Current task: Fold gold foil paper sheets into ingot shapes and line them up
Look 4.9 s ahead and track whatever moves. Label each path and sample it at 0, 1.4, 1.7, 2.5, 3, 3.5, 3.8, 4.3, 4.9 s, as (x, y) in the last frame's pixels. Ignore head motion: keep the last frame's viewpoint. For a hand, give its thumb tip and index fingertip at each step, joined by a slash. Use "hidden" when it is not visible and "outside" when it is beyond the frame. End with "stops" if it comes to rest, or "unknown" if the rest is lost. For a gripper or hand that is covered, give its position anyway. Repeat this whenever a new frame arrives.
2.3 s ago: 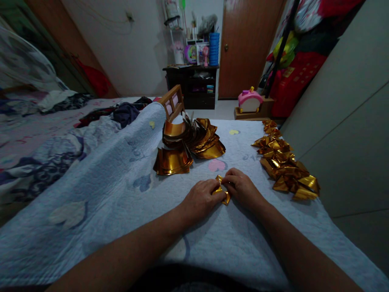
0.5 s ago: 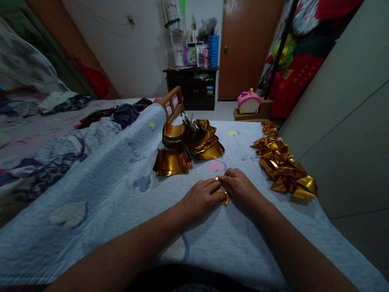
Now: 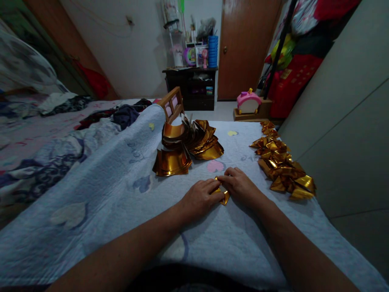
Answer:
folded gold foil ingot: (222, 191) (223, 189) (223, 189) (219, 180) (219, 180) stops
left hand: (222, 200)/(224, 198) (228, 212)/(226, 197) (226, 205)/(224, 198) (220, 196)/(220, 192) (215, 188)/(217, 190) (211, 186)/(213, 187) (211, 185)/(211, 187) (210, 183)/(209, 181) (213, 184)/(214, 182)
right hand: (223, 182)/(217, 184) (228, 185)/(226, 183) (229, 182)/(228, 184) (228, 185)/(221, 185) (230, 184)/(225, 181) (226, 186)/(221, 189) (223, 184)/(223, 188) (223, 182)/(222, 183) (222, 182)/(221, 184)

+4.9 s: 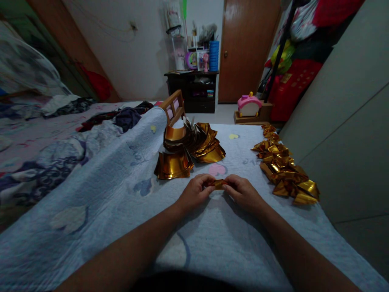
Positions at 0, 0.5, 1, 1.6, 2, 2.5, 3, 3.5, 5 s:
left hand: (215, 188)/(216, 186) (220, 190)/(216, 197) (218, 192)/(211, 198) (214, 188)/(209, 194) (214, 189)/(209, 196) (219, 189)/(214, 197) (218, 186)/(214, 193) (214, 181)/(212, 181) (213, 190)/(214, 188)
right hand: (224, 186)/(223, 188) (219, 192)/(222, 194) (220, 193)/(220, 192) (228, 187)/(232, 192) (230, 189)/(230, 190) (221, 187)/(225, 191) (221, 187)/(225, 192) (220, 192)/(222, 187) (224, 192)/(219, 191)

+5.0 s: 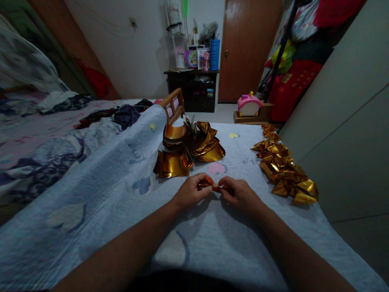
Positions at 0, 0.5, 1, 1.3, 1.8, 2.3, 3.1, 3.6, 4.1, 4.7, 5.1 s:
folded gold foil ingot: (215, 187) (214, 186) (217, 188) (216, 193) (217, 188) (217, 187) (218, 187) (218, 188) (217, 189) (219, 193) (220, 195)
left hand: (213, 189)/(213, 186) (211, 187)/(214, 184) (209, 190)/(214, 188) (211, 193)/(213, 188) (209, 189)/(211, 182) (210, 190)/(210, 184) (210, 190)/(211, 185) (210, 189)/(211, 186) (211, 191)/(212, 187) (212, 193)/(213, 193) (212, 195)/(209, 193)
right hand: (223, 191)/(218, 190) (224, 189)/(223, 192) (225, 190)/(223, 192) (225, 185)/(225, 189) (228, 191)/(228, 189) (227, 190)/(228, 189) (227, 191)/(227, 189) (227, 193)/(228, 190) (227, 195)/(228, 192) (230, 198)/(230, 195) (231, 201)/(231, 197)

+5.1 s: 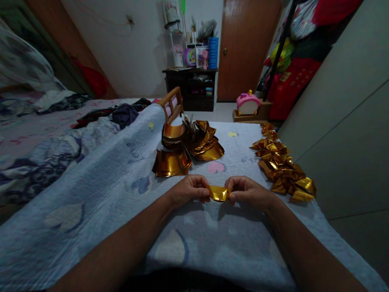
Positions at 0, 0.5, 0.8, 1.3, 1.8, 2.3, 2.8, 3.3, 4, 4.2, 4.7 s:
folded gold foil ingot: (219, 193) (219, 194) (219, 192) (219, 191) (219, 189) (219, 184) (221, 183) (217, 180) (235, 158) (256, 148) (279, 151)
left hand: (211, 194)/(208, 192) (211, 195)/(208, 193) (211, 193)/(207, 191) (211, 191)/(208, 192) (212, 187)/(209, 189) (210, 187)/(210, 188) (207, 185)/(213, 189) (204, 181)/(209, 184) (193, 171)/(197, 164) (186, 168)/(188, 159) (182, 172)/(186, 168)
right hand: (230, 199)/(230, 195) (229, 198)/(229, 194) (229, 194)/(229, 194) (229, 193)/(230, 192) (228, 191)/(230, 191) (227, 186)/(227, 178) (227, 179)/(230, 180) (228, 186)/(227, 183) (245, 169)/(242, 171) (262, 160)/(259, 160) (284, 158)/(281, 156)

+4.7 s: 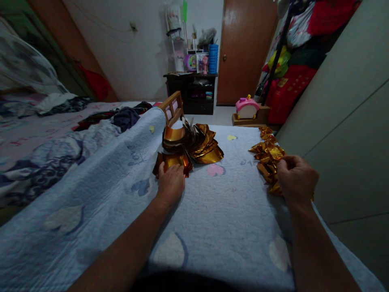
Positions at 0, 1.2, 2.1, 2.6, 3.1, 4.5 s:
folded gold foil ingot: (277, 154) (271, 168) hidden hidden hidden hidden
gold foil paper sheet: (172, 163) (172, 163) (168, 163) (168, 163) (169, 161) (226, 182)
left hand: (182, 174)/(186, 171) (189, 175)/(188, 170) (192, 172)/(188, 165) (184, 167)/(185, 171) (186, 167)/(183, 170) (208, 189)/(212, 190)
right hand: (282, 161)/(279, 160) (265, 164)/(260, 164) (243, 170)/(242, 163) (241, 172)/(240, 165) (243, 173)/(241, 165) (248, 170)/(251, 159)

